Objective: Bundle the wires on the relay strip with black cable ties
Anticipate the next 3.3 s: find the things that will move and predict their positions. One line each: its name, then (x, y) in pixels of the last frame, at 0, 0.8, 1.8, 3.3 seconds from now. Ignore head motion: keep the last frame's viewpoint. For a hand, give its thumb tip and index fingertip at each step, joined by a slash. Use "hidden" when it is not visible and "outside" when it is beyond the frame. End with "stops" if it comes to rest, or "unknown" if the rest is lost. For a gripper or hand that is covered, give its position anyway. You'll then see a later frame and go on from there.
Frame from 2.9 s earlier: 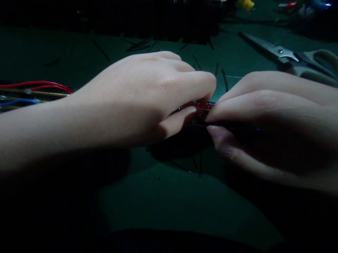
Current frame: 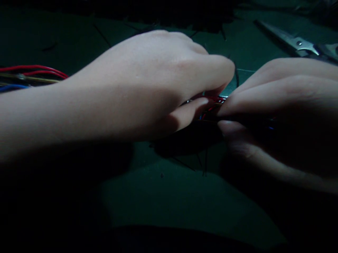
left hand: (203, 106)/(197, 99) (203, 99)/(198, 98) (207, 104)/(196, 103) (206, 104)/(194, 99)
right hand: (222, 125)/(225, 124) (231, 115)/(236, 129) (229, 117)/(219, 121) (215, 113)/(229, 128)

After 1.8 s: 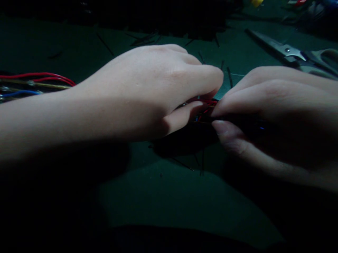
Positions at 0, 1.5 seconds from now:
right hand: (221, 119)/(213, 122) (209, 115)/(222, 128)

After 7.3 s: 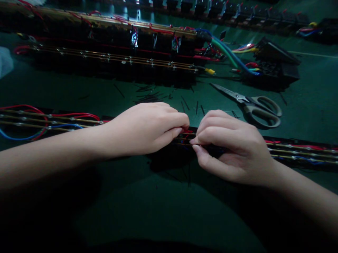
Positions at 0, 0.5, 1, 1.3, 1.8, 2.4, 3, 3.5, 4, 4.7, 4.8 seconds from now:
black cable tie: (187, 139) (192, 142) (188, 139) (187, 136) (187, 126) (187, 127) stops
left hand: (180, 127)/(181, 132) (180, 124)/(183, 130) (184, 125)/(180, 132) (182, 121)/(175, 128) (183, 123)/(181, 125) (181, 126)/(183, 129) (180, 125)/(182, 128) (180, 126)/(181, 129) (182, 122)/(182, 125) (181, 123)/(184, 128) (182, 122)/(183, 129)
right hand: (194, 146)/(199, 154) (204, 154)/(209, 165) (196, 145)/(201, 156) (194, 144)/(197, 154) (194, 129)/(189, 132) (192, 131)/(189, 132) (193, 133)/(192, 133) (194, 130)/(190, 131) (197, 131)/(190, 132) stops

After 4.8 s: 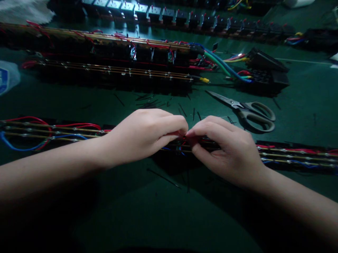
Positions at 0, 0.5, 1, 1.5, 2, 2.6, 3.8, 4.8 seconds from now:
left hand: (179, 130)/(180, 136) (178, 133)/(180, 136) (176, 135)/(177, 138) (175, 136)/(178, 140) (176, 136)/(180, 139) (176, 136)/(179, 140) stops
right hand: (194, 138)/(187, 140) (196, 139)/(190, 142) (197, 139)/(193, 143) (194, 140)/(192, 146) (193, 140)/(192, 145) (191, 140)/(191, 146) (191, 141)/(190, 148) (188, 143)/(190, 149)

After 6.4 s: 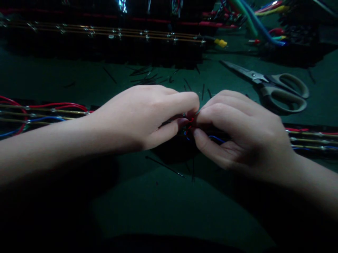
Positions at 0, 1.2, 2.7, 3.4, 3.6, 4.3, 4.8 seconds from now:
left hand: (181, 121)/(185, 123) (179, 112)/(187, 118) (182, 117)/(187, 121) (177, 115)/(186, 118) (174, 114)/(186, 117) (177, 119)/(179, 124) (181, 117)/(178, 123)
right hand: (196, 126)/(198, 134) (203, 117)/(196, 120) (201, 124)/(199, 134) (200, 123)/(201, 122) (201, 119)/(198, 118) (186, 137)/(188, 132) (185, 140)/(185, 138)

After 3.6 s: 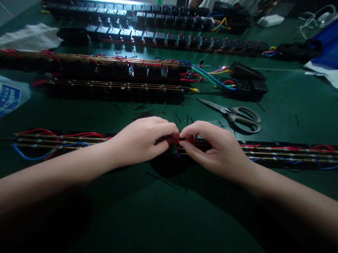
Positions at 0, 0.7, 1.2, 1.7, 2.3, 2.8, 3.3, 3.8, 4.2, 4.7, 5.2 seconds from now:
right hand: (183, 141)/(180, 140) (175, 154)/(176, 151) (174, 156)/(175, 155) (176, 155)/(175, 154) stops

